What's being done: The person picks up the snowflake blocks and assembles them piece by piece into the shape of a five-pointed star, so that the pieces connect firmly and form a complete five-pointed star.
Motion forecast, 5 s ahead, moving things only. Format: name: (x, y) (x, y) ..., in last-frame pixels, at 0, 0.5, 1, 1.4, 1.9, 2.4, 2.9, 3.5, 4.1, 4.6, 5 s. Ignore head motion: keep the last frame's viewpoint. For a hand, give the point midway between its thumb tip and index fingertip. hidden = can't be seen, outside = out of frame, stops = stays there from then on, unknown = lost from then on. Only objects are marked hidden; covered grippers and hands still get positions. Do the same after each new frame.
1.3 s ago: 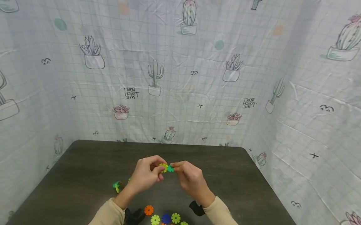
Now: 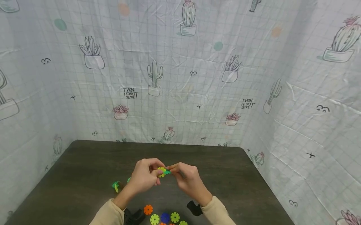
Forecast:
yellow snowflake block: (161, 172) (154, 163) (155, 157) (155, 158) (156, 159) (158, 161) (160, 162) (159, 166) (151, 173) (133, 185) (133, 185)
green snowflake block: (167, 172) (161, 161) (161, 153) (161, 153) (161, 153) (163, 155) (165, 157) (164, 161) (156, 169) (138, 182) (138, 181)
orange snowflake block: (148, 209) (148, 209) (147, 210) (151, 206) (167, 159) (167, 161) (167, 163) (165, 167) (158, 175) (139, 189) (138, 187)
left hand: (171, 169) (165, 161) (164, 155) (165, 155) (165, 156) (167, 159) (169, 160) (168, 164) (161, 172) (141, 184) (152, 189)
right hand: (177, 172) (167, 166) (153, 207) (156, 206) (174, 160) (175, 161) (175, 163) (172, 168) (173, 174) (182, 208) (185, 214)

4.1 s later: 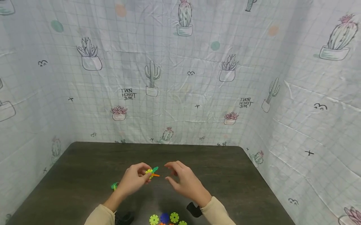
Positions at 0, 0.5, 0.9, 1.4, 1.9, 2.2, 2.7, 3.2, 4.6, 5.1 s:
yellow snowflake block: (149, 173) (132, 185) (131, 185) (131, 185) (131, 185) (131, 185) (131, 185) (131, 185) (131, 185) hidden
green snowflake block: (155, 169) (137, 183) (137, 182) (137, 180) (137, 180) (137, 180) hidden hidden hidden hidden
orange snowflake block: (156, 176) (138, 189) (137, 188) (137, 185) (137, 185) (137, 185) hidden hidden hidden hidden
orange snowflake block: hidden hidden hidden hidden (151, 222) (151, 220) (162, 171) (167, 166) (167, 174) (165, 169)
yellow snowflake block: (183, 223) (183, 223) (182, 221) (180, 216) (180, 214) (180, 214) (178, 171) (173, 162) (172, 172) (172, 164)
yellow snowflake block: (174, 218) (174, 218) (174, 218) (172, 212) (174, 208) (173, 201) stops
yellow snowflake block: (154, 219) (154, 219) (154, 219) (154, 219) (159, 213) stops
left hand: (159, 172) (140, 185) (151, 189) (160, 218) (159, 215) (159, 218) (171, 171) (176, 163) (174, 170) (173, 165)
right hand: (171, 174) (181, 207) (184, 214) (186, 215) (186, 213) (185, 212) (185, 170) (182, 164) (180, 171) (180, 169)

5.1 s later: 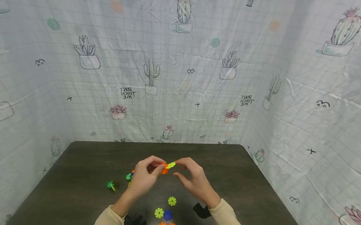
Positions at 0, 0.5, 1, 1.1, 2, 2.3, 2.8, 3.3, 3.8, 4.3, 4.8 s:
orange snowflake block: (164, 169) (160, 162) (160, 162) (160, 162) (163, 167) (163, 170) (160, 173) (154, 160) stops
yellow snowflake block: (171, 165) (165, 155) (165, 155) (165, 155) (167, 160) (167, 164) (164, 167) (160, 155) (161, 157) stops
yellow snowflake block: (172, 201) (171, 201) (170, 201) (168, 195) (169, 166) (169, 171) (164, 174) (160, 161) (159, 164) (159, 166) (157, 167)
left hand: (172, 165) (169, 159) (168, 160) (168, 160) (172, 164) (172, 168) (168, 171) (164, 159) (163, 157) stops
right hand: (180, 169) (176, 200) (176, 198) (174, 192) (178, 165) (177, 168) (173, 172) (173, 171) (163, 210) (166, 211) (166, 210)

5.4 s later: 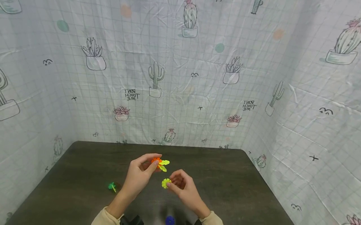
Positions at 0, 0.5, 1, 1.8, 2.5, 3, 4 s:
orange snowflake block: (157, 163) (158, 164) (158, 166) (163, 168) (156, 166) (157, 163) (142, 158)
yellow snowflake block: (165, 162) (165, 163) (166, 164) (168, 165) (164, 162) (164, 165) (143, 166)
yellow snowflake block: (162, 168) (164, 168) (164, 169) (167, 171) (164, 168) (158, 166) (148, 162)
yellow snowflake block: (166, 183) (172, 171) (171, 173) (174, 174) (170, 172) (172, 167) (154, 166)
left hand: (168, 158) (169, 159) (169, 161) (171, 164) (167, 162) (170, 165) (159, 161)
right hand: (174, 181) (180, 170) (179, 171) (181, 172) (178, 173) (178, 168) (167, 165)

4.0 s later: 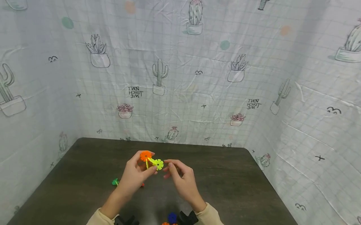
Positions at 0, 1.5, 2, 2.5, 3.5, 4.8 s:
yellow snowflake block: hidden hidden (197, 151) (193, 154) (189, 154) (187, 155)
green snowflake block: hidden hidden (188, 153) (185, 158) (181, 158) (181, 161)
orange snowflake block: hidden hidden (192, 159) (189, 164) (186, 165) (183, 166)
orange snowflake block: (146, 156) (146, 153) (156, 154) (159, 156) (160, 157) (158, 161)
yellow snowflake block: (147, 164) (148, 160) (159, 160) (161, 161) stops
yellow snowflake block: (152, 161) (153, 157) (163, 157) (167, 159) (167, 160) (166, 163)
yellow snowflake block: (159, 164) (160, 161) (170, 160) (175, 161) (174, 161) (173, 164)
left hand: (163, 160) (164, 157) (174, 158) (178, 159) (179, 161) (180, 163)
right hand: (170, 164) (163, 163) (197, 150) (194, 154) (189, 154) (188, 154)

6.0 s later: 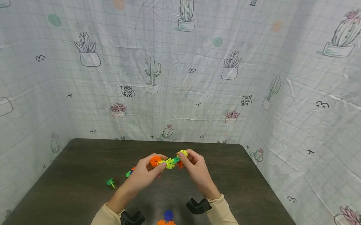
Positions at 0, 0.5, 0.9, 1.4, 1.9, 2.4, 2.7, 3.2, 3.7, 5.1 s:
yellow snowflake block: (183, 154) (178, 150) (170, 144) (167, 139) (164, 137) (164, 138) (165, 139) (166, 140) (169, 144) (160, 143)
green snowflake block: (177, 160) (173, 156) (167, 151) (164, 147) (163, 145) (164, 147) (165, 147) (165, 148) (167, 152) (161, 150)
orange snowflake block: (180, 165) (178, 160) (172, 153) (171, 147) (169, 144) (170, 145) (171, 145) (172, 147) (175, 151) (167, 148)
orange snowflake block: (156, 161) (153, 161) (148, 158) (146, 160) (148, 162) (150, 164) (152, 165) (151, 166) (151, 168) (148, 169)
yellow snowflake block: (162, 162) (160, 162) (155, 159) (154, 160) (156, 160) (157, 161) (159, 162) (158, 162) (159, 165) (155, 165)
yellow snowflake block: (170, 163) (167, 161) (162, 157) (161, 154) (161, 152) (163, 154) (164, 155) (164, 156) (165, 160) (161, 158)
orange snowflake block: (171, 223) (171, 223) (171, 223) (171, 224) (170, 208) (169, 164) (169, 166) (168, 169) (168, 172) (164, 168)
left hand: (174, 161) (170, 161) (163, 155) (161, 157) (162, 159) (164, 162) (166, 162) (166, 163) (165, 166) (165, 161)
right hand: (184, 154) (193, 151) (175, 207) (174, 223) (177, 205) (179, 161) (178, 163) (177, 168) (176, 171) (173, 167)

